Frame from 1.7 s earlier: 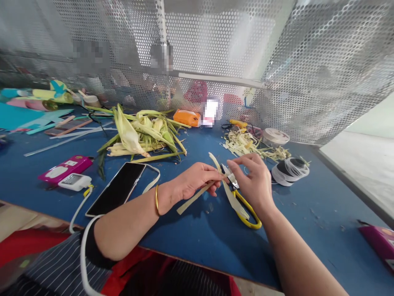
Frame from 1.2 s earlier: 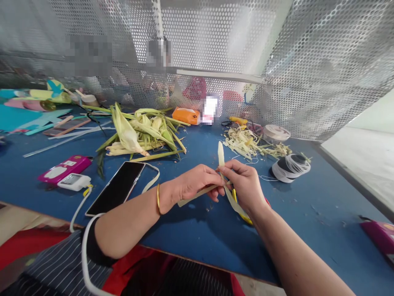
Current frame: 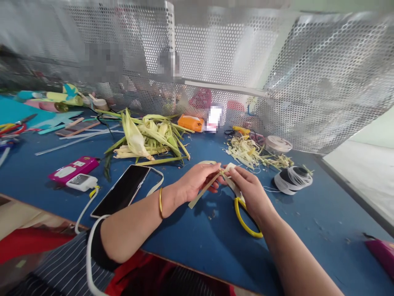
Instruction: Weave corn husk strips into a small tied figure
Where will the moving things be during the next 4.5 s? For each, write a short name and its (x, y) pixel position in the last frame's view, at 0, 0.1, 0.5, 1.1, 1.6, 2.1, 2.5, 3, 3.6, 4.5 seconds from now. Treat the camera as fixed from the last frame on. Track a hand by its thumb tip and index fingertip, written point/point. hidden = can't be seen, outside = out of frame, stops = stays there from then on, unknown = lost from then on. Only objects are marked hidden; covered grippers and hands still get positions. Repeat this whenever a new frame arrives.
pale woven corn husk strips: (224, 172) (226, 173) (222, 169) (225, 173) (224, 173) (219, 169) (229, 185) (225, 178) (209, 162) (208, 164)
left hand: (225, 166)/(225, 176) (228, 170)/(225, 178) (224, 168)/(221, 171) (228, 170)/(226, 175) (228, 169)/(222, 174) (220, 165)/(217, 170) (235, 180)/(224, 188) (226, 175)/(224, 184) (211, 157)/(216, 160) (211, 158)/(218, 161)
right hand: (227, 170)/(222, 173) (229, 168)/(224, 167) (224, 174)/(223, 171) (224, 175)/(223, 180) (225, 175)/(221, 178) (221, 176)/(224, 179) (230, 171)/(229, 174) (232, 179)/(230, 181) (217, 184)/(210, 181) (219, 182)/(213, 179)

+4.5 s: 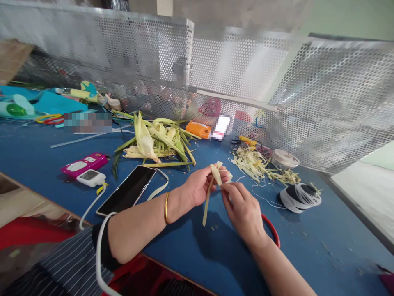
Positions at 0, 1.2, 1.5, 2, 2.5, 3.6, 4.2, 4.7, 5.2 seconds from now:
pale woven corn husk strips: (215, 172) (231, 181) (233, 182) (223, 172) (235, 185) (230, 179) stops
left hand: (219, 165)/(225, 169) (233, 180)/(235, 187) (237, 188)/(238, 185) (228, 172)/(225, 179) (239, 191)/(237, 198) (234, 178)/(228, 181) (235, 182)/(230, 184) stops
right hand: (225, 191)/(219, 187) (240, 180)/(243, 190) (239, 181)/(241, 189) (232, 186)/(227, 177) (241, 182)/(242, 190) (253, 186)/(245, 182) (273, 171)/(265, 172) (238, 183)/(239, 191) (236, 184)/(235, 189)

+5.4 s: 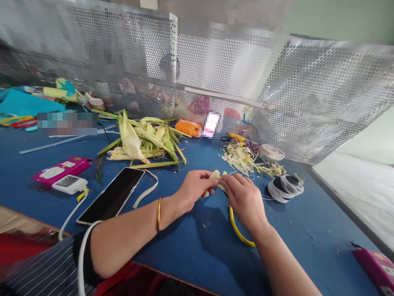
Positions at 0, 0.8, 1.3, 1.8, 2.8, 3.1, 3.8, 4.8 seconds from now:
pale woven corn husk strips: (217, 178) (215, 176) (219, 180) (219, 180) (227, 197) (231, 207) (218, 180) (214, 168)
left hand: (222, 180)/(220, 182) (223, 178)/(218, 180) (224, 182)/(222, 182) (227, 184)/(225, 183) (228, 205)/(229, 208) (233, 217)/(228, 220) (227, 183)/(219, 192) (218, 176)/(223, 171)
right hand: (224, 182)/(219, 182) (227, 180)/(222, 175) (228, 178)/(225, 183) (225, 179)/(225, 183) (226, 179)/(228, 186) (248, 167)/(247, 173) (226, 181)/(224, 183) (214, 183)/(216, 189)

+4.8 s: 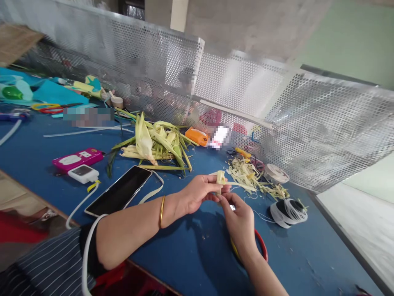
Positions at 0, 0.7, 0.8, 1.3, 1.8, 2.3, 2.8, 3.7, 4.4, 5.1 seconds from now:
pale woven corn husk strips: (221, 180) (219, 180) (219, 181) (221, 180) (221, 186) (223, 192) (228, 201) (232, 212) (225, 200) (225, 183)
left hand: (225, 188)/(230, 184) (226, 184)/(227, 186) (226, 184)/(226, 186) (223, 183)/(225, 184) (225, 188)/(222, 192) (230, 184)/(227, 197) (233, 202)/(228, 209) (238, 218)/(233, 229) (234, 199)/(224, 205) (231, 187)/(231, 188)
right hand: (220, 195)/(220, 201) (212, 205)/(217, 219) (211, 208)/(216, 221) (230, 195)/(231, 197) (232, 194)/(230, 205) (233, 189)/(225, 198) (234, 189)/(233, 199) (231, 192)/(235, 200) (230, 196)/(229, 203) (220, 195)/(217, 204)

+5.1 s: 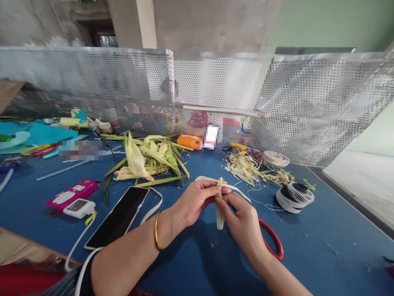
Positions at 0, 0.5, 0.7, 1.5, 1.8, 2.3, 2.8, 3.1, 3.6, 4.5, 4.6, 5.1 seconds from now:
pale woven corn husk strips: (220, 185) (217, 183) (216, 183) (217, 186) (220, 189) (224, 193) (229, 203) (230, 204) (229, 206) (217, 186) (217, 186) (216, 182)
left hand: (226, 188)/(227, 189) (224, 186)/(225, 189) (222, 184)/(223, 184) (219, 178)/(221, 189) (225, 188)/(219, 196) (226, 185)/(225, 201) (235, 204)/(230, 214) (235, 201)/(227, 212) (235, 207)/(229, 215) (224, 184)/(225, 185) (225, 187)/(226, 186) (221, 188)/(222, 184)
right hand: (218, 198)/(218, 208) (220, 201)/(219, 211) (229, 193)/(229, 194) (227, 194)/(229, 207) (227, 197)/(232, 212) (229, 187)/(224, 199) (229, 190)/(237, 203) (232, 187)/(235, 199) (230, 188)/(232, 199) (214, 202)/(217, 212) (214, 203)/(220, 218) (228, 192)/(225, 198)

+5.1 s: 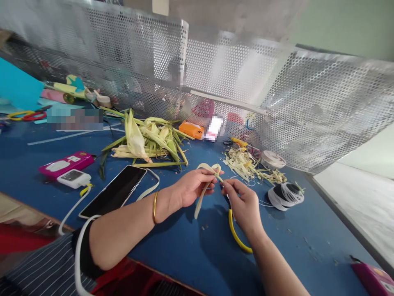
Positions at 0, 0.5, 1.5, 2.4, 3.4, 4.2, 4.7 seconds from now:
pale woven corn husk strips: (215, 171) (214, 172) (218, 181) (220, 194) (207, 175) (217, 184) (217, 184)
left hand: (219, 178)/(221, 174) (220, 175)/(218, 177) (222, 180)/(223, 185) (232, 198)/(227, 206) (211, 167)/(217, 175) (224, 178)/(223, 187) (223, 177)/(225, 186)
right hand: (226, 182)/(222, 187) (225, 184)/(219, 190) (219, 184)/(214, 196) (235, 179)/(235, 179) (215, 196)/(208, 195) (229, 183)/(227, 187) (221, 182)/(224, 192)

